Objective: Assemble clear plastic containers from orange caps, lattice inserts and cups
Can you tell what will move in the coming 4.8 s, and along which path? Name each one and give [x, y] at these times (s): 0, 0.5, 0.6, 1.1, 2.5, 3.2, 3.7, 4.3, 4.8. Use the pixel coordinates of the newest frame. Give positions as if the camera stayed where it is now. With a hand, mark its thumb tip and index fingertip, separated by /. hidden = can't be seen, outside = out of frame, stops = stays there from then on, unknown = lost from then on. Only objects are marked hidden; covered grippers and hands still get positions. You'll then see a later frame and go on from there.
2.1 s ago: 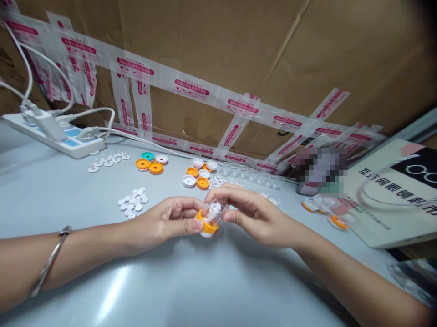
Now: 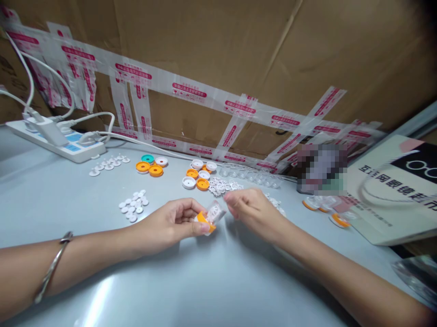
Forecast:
assembled orange and clear container: [209, 218] [209, 222] [209, 220] [209, 225] [332, 210] [349, 218] stops
left hand: [215, 230]/[208, 224] [218, 235]/[208, 224] [218, 234]/[207, 223] [217, 237]/[207, 224] [212, 235]/[208, 221] [210, 227]/[209, 236] [105, 163]/[88, 161] [180, 193]/[180, 201] [187, 215]/[188, 218]
right hand: [218, 193]/[228, 216] [213, 200]/[233, 225] [224, 190]/[229, 218] [212, 208]/[230, 226] [319, 211]/[333, 213] [205, 217]/[214, 228] [207, 218]/[218, 231] [207, 217]/[218, 228] [206, 217]/[213, 227]

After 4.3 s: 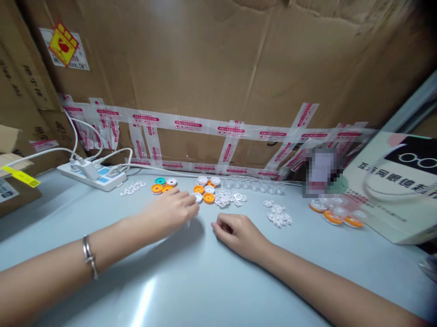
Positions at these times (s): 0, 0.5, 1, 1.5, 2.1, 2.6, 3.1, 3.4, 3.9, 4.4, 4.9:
orange cap: [167, 189] [167, 189] [167, 189] [170, 190] [172, 185] [207, 226] [206, 228] [206, 228] [206, 228] [205, 223] [206, 220]
left hand: [190, 208]/[191, 215] [197, 226]/[199, 229] [201, 213]/[204, 214] [173, 191]/[175, 191] [173, 188]/[173, 192] [204, 228]/[205, 233] [142, 194]/[143, 200] [120, 199]/[122, 202] [120, 200]/[121, 202] [151, 195]/[151, 199] [203, 215]/[202, 220]
right hand: [214, 226]/[224, 236] [213, 227]/[221, 235] [213, 228]/[220, 234] [214, 229]/[220, 233] [214, 228]/[220, 232] [216, 222]/[218, 225] [217, 224]/[219, 226] [216, 224]/[219, 227] [215, 224]/[219, 227] [207, 232]/[209, 223] [206, 228]/[208, 217]

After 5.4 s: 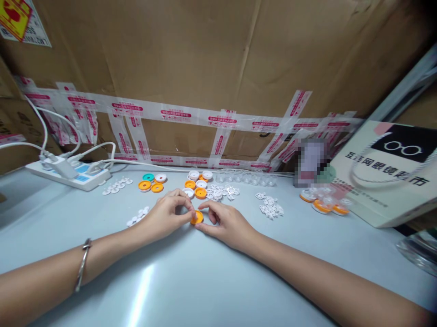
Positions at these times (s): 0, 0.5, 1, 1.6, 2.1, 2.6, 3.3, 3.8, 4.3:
left hand: [195, 212]/[194, 218] [194, 210]/[193, 217] [195, 221]/[196, 217] [195, 221]/[202, 221] [195, 221]/[202, 220] [196, 221]/[204, 221] [194, 221]/[200, 219] stops

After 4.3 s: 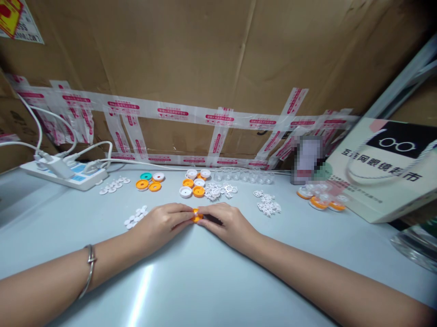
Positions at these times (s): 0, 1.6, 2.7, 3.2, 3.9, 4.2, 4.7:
right hand: [199, 222]/[194, 217] [199, 223]/[195, 214] [198, 222]/[193, 214] [198, 223]/[193, 215] [202, 224]/[198, 216] [205, 219]/[198, 219] [204, 214]/[199, 218]

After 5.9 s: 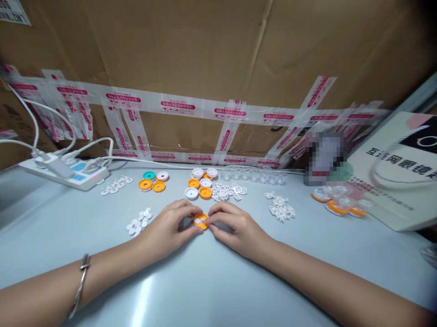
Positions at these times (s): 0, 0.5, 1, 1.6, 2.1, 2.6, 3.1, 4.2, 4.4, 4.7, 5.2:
orange cap: [201, 223] [203, 223] [204, 235] [204, 236] [206, 238] [213, 220] [212, 221] [212, 223] [211, 225] stops
white plastic cup: [192, 193] [192, 193] [192, 193] [192, 193] [191, 196] [188, 200] [200, 212] [206, 219] [206, 219] [205, 221] [205, 223]
small white gear: [197, 221] [199, 223] [200, 235] [200, 236] [201, 237] [210, 219] [208, 222] hidden hidden hidden hidden
small white gear: [203, 225] [206, 223] [209, 235] [208, 235] [209, 237] [217, 218] [215, 218] hidden hidden hidden hidden
left hand: [204, 227]/[206, 218] [205, 229]/[206, 220] [187, 211]/[186, 202] [176, 194]/[178, 189] [189, 202]/[188, 203] [191, 206]/[189, 207] [201, 215]/[192, 217] [209, 226]/[206, 215] [209, 228]/[206, 216] [209, 229]/[206, 218] [211, 232]/[205, 223]
right hand: [212, 225]/[205, 228] [214, 229]/[206, 229] [211, 245]/[204, 230] [205, 256]/[201, 222] [205, 252]/[201, 232] [213, 237]/[209, 211] [209, 234]/[203, 211] [205, 240]/[212, 216] [204, 242]/[214, 219] [203, 245]/[214, 220] [204, 245]/[214, 223]

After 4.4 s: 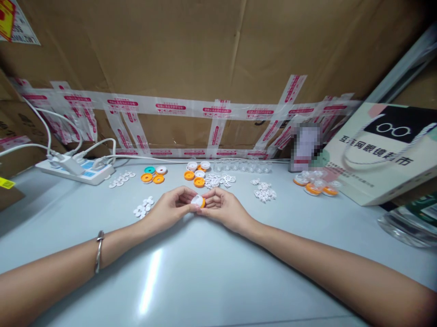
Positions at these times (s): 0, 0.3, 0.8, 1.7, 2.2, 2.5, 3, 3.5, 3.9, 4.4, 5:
orange cap: [201, 203] [200, 203] [200, 205] [194, 210] [192, 210] [192, 210] [195, 214] stops
white plastic cup: [197, 201] [197, 202] [196, 203] [193, 206] [192, 206] [192, 205] [194, 210] stops
white lattice insert: [255, 182] [255, 182] [255, 182] [255, 182] [255, 182] [254, 183] [226, 176] [199, 200] [194, 191] [196, 193] [197, 196]
white lattice insert: hidden hidden hidden hidden hidden hidden hidden hidden [226, 181] [222, 180] [208, 189]
left hand: [199, 206]/[198, 199] [199, 207]/[198, 200] [200, 209]/[196, 203] [195, 213]/[199, 207] [193, 213]/[199, 205] [193, 214]/[200, 200] [199, 213]/[200, 193] [191, 202]/[194, 201] [187, 196]/[189, 196] [187, 196]/[190, 198] [189, 201]/[191, 201]
right hand: [194, 215]/[204, 200] [194, 217]/[204, 201] [195, 217]/[203, 203] [200, 215]/[203, 202] [258, 180]/[252, 179] [255, 183]/[252, 184] [226, 173]/[225, 174] [202, 199]/[207, 201] [224, 177]/[228, 178] [221, 182]/[226, 183] [209, 192]/[209, 185]

